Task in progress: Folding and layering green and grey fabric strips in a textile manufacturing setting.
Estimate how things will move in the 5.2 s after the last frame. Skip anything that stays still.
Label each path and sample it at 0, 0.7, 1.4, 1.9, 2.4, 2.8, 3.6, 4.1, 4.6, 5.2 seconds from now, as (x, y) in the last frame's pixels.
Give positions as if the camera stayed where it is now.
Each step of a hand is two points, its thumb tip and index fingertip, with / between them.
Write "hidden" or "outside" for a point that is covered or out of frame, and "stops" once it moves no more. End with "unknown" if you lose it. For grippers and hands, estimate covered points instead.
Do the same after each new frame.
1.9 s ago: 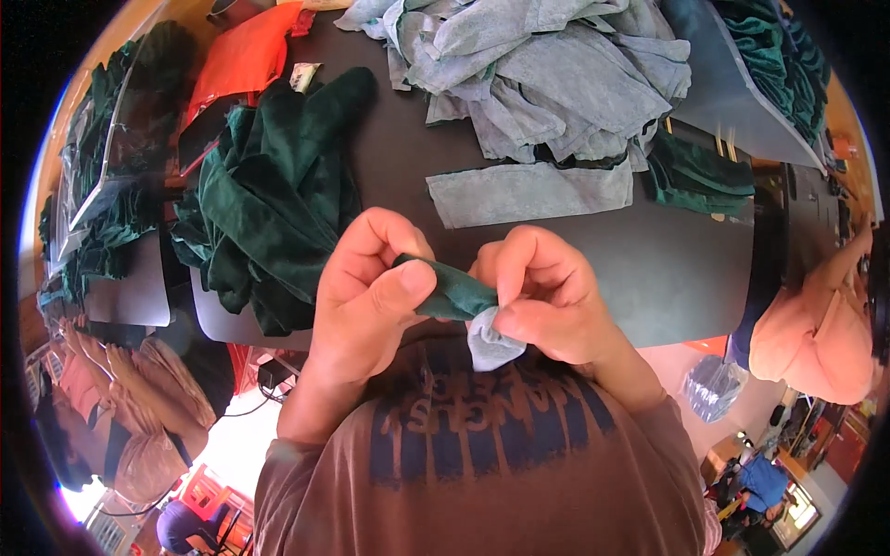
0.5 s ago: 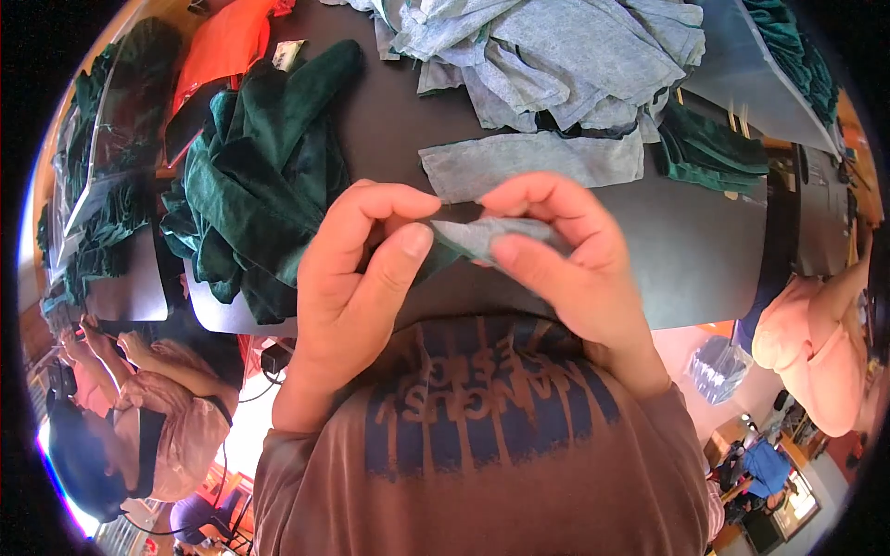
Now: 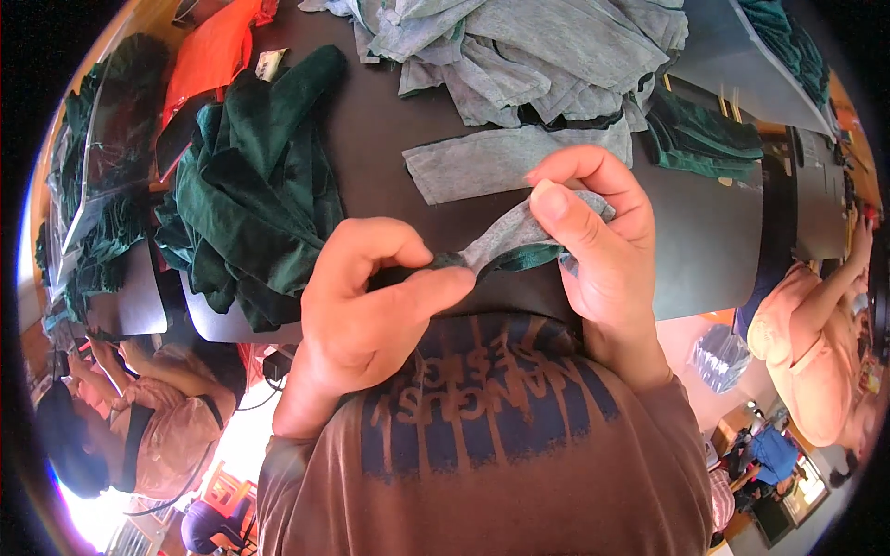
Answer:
green velvet strip with grey backing: (487, 250) (557, 223) (521, 213) (524, 221) (532, 240) (494, 244) (466, 271) (445, 286) (427, 315) (425, 296)
left hand: (425, 289)/(462, 276) (484, 330)/(528, 255) (497, 339)/(527, 234) (501, 366)/(521, 229) (526, 350)/(558, 269) (476, 357)/(525, 253) (451, 294)/(466, 268) (453, 304)/(467, 277) (432, 340)/(440, 316) (416, 298)/(423, 270)
right hand: (548, 196)/(539, 181) (596, 235)/(475, 158) (542, 237)/(425, 266) (610, 199)/(441, 171) (569, 294)/(457, 241) (569, 187)/(448, 169) (486, 298)/(424, 239) (480, 271)/(459, 261) (471, 307)/(452, 301) (467, 308)/(454, 300)

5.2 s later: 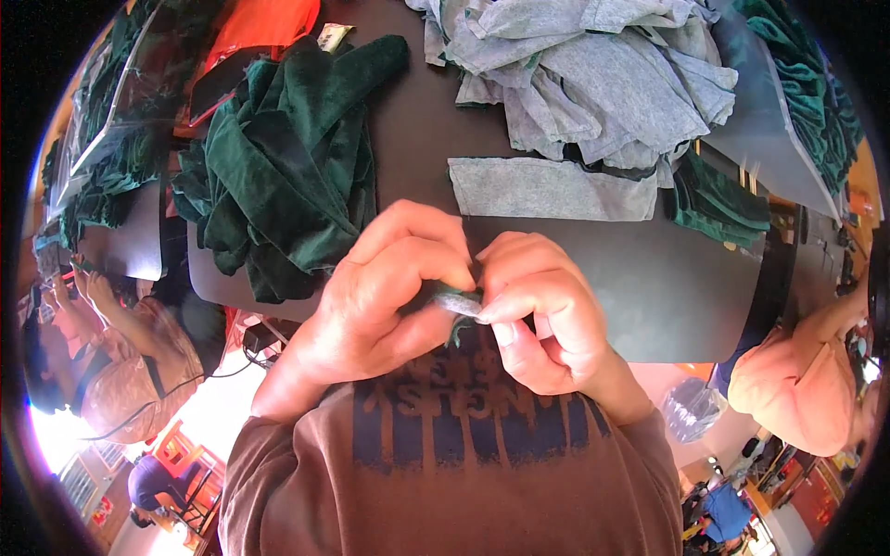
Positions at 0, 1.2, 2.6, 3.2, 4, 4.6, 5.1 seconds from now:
green velvet strip with grey backing: (458, 304) (480, 329) (525, 315) (495, 312) (490, 305) (539, 282) (478, 303)
left hand: (444, 304)/(462, 279) (476, 333)/(479, 298) (483, 322)/(489, 286) (463, 308)/(482, 282) (427, 282)/(440, 265) (497, 318)/(472, 231) (398, 287)/(375, 269)
right hand: (492, 322)/(491, 313) (502, 341)/(508, 315) (520, 315)/(550, 279) (492, 300)/(509, 281) (483, 327)/(484, 287) (531, 281)/(533, 257) (494, 311)/(465, 311)

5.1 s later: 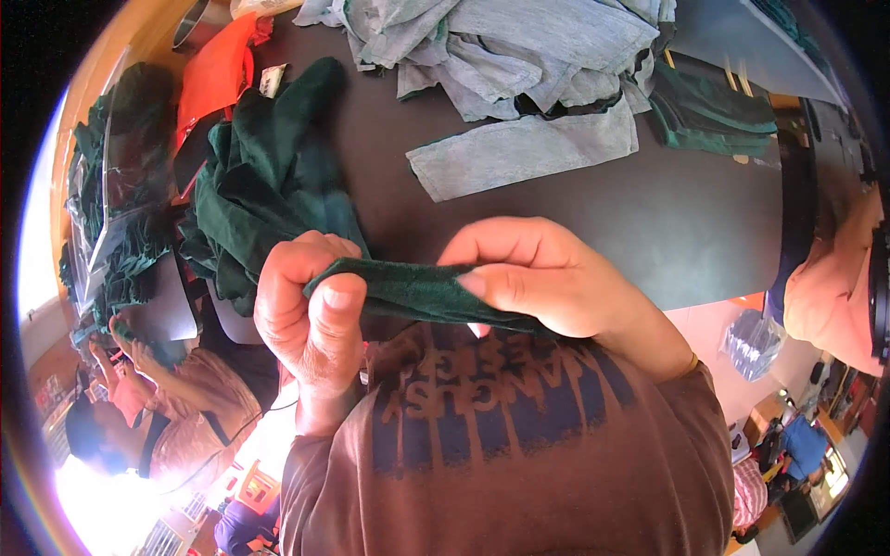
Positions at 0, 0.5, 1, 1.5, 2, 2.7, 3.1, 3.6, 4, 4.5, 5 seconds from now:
green velvet strip with grey backing: (417, 289) (338, 295) (256, 235) stops
green velvet strip with grey backing: (524, 150) (524, 150) (524, 150) (524, 150) (553, 153) (581, 194) (555, 202) (531, 188) (479, 146) (447, 178) (464, 188)
left hand: (349, 292)/(340, 280) (227, 285)/(239, 290) (185, 239)/(148, 231) (348, 203)/(319, 152) (457, 199)/(455, 179) (451, 288)/(430, 230) (473, 280)/(460, 248) (446, 257)/(441, 238) (443, 246)/(425, 244) (454, 265)/(440, 253) (451, 251)/(434, 241)
right hand: (465, 291)/(441, 297) (445, 322)/(442, 332) (445, 314)/(434, 309) (454, 384)/(448, 373) (459, 367)/(453, 362) (531, 223)/(509, 209) (513, 253)/(500, 235) (513, 253)/(495, 211) (503, 211)/(518, 152) (478, 252)/(480, 249) (481, 260)/(497, 256)

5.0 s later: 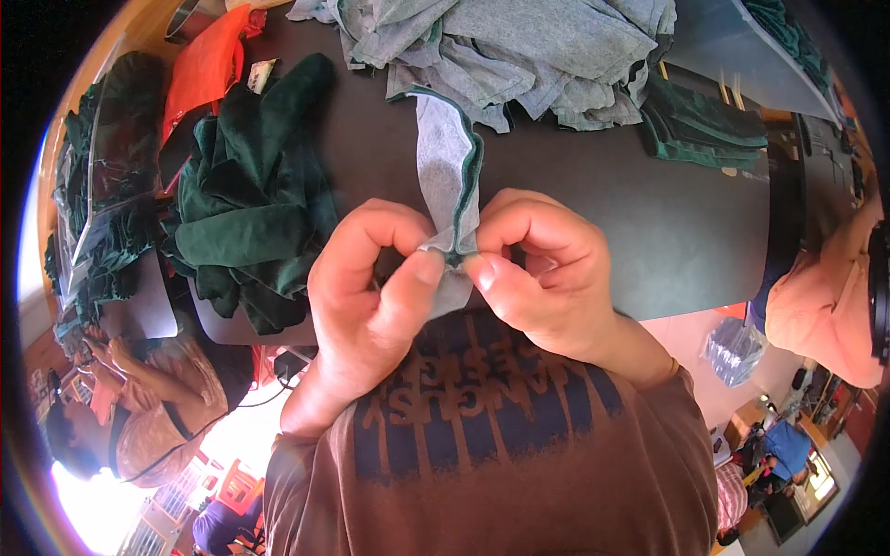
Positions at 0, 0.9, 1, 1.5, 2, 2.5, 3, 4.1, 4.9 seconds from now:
green velvet strip with grey backing: (451, 195) (489, 167) (489, 179) (504, 179) (452, 222) (500, 197) (457, 246) (422, 285) (416, 265)
left hand: (435, 259)/(418, 249) (449, 296)/(463, 217) (456, 338)/(459, 211) (413, 382)/(487, 224) (390, 323)/(481, 275) (388, 306)/(500, 245) (389, 234)/(432, 281) (431, 324)/(453, 288) (399, 272)/(396, 259)
right hand: (466, 269)/(481, 265) (471, 247)/(493, 238) (465, 259)/(486, 249) (541, 206)/(484, 179) (449, 282)/(390, 269) (493, 218)/(421, 199) (448, 293)/(400, 208) (451, 293)/(419, 270) (449, 302)/(444, 297)

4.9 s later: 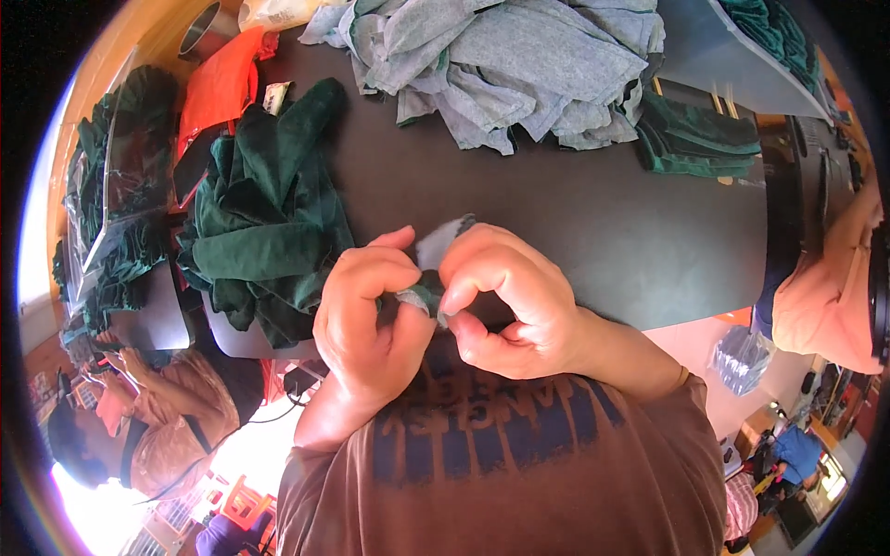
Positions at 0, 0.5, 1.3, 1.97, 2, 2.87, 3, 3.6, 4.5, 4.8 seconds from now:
green velvet strip with grey backing: (430, 278) (432, 288) (476, 274) (475, 273) (475, 275) (448, 283) (448, 281) (452, 275) (514, 191) (430, 183)
left hand: (413, 286)/(411, 273) (422, 280)/(407, 274) (474, 308)/(455, 267) (441, 297)/(421, 283) (442, 305)/(424, 285) (364, 274)/(368, 240) (387, 281)/(388, 234) (439, 299)/(433, 273) (457, 291)/(484, 254) (458, 294)/(450, 205)
right hand: (460, 313)/(456, 307) (459, 309)/(459, 276) (492, 278)/(508, 263) (491, 279)/(491, 252) (490, 279)/(489, 254) (487, 300)/(485, 273) (484, 296)/(482, 269) (476, 270)/(481, 269) (519, 209)/(461, 211) (468, 248)/(439, 230)

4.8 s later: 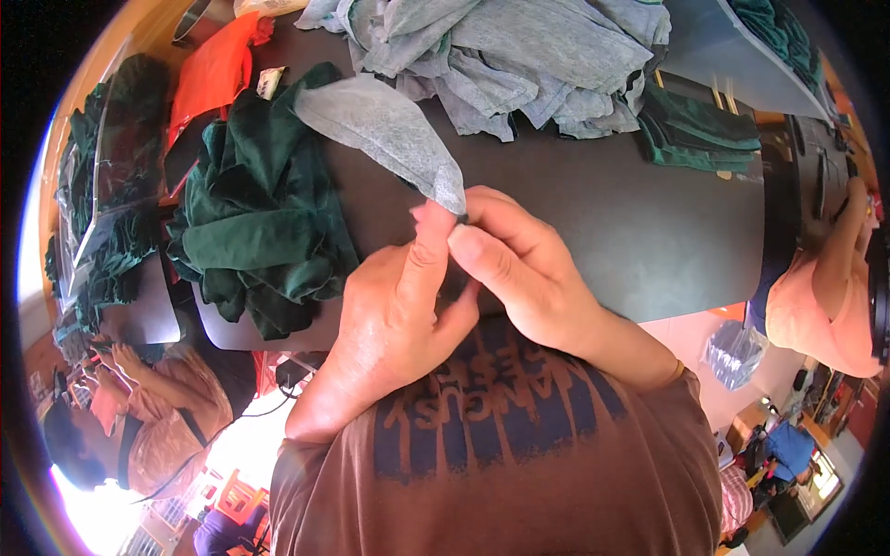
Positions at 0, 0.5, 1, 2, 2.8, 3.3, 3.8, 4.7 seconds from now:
green velvet strip with grey backing: (428, 170) (451, 191) (462, 191) (512, 210) (475, 265) (428, 288) (449, 303) (434, 281)
left hand: (455, 284)/(449, 192) (468, 328)/(446, 201) (503, 365)/(482, 162) (501, 292)/(518, 229) (450, 315)/(485, 274) (445, 330)/(465, 268) (463, 339)/(465, 304) (441, 267)/(414, 257)
right hand: (468, 236)/(437, 218) (447, 272)/(461, 255) (452, 294)/(469, 270) (554, 236)/(443, 212) (443, 299)/(413, 221) (474, 288)/(433, 247) (475, 301)/(473, 269) (470, 307)/(472, 288)

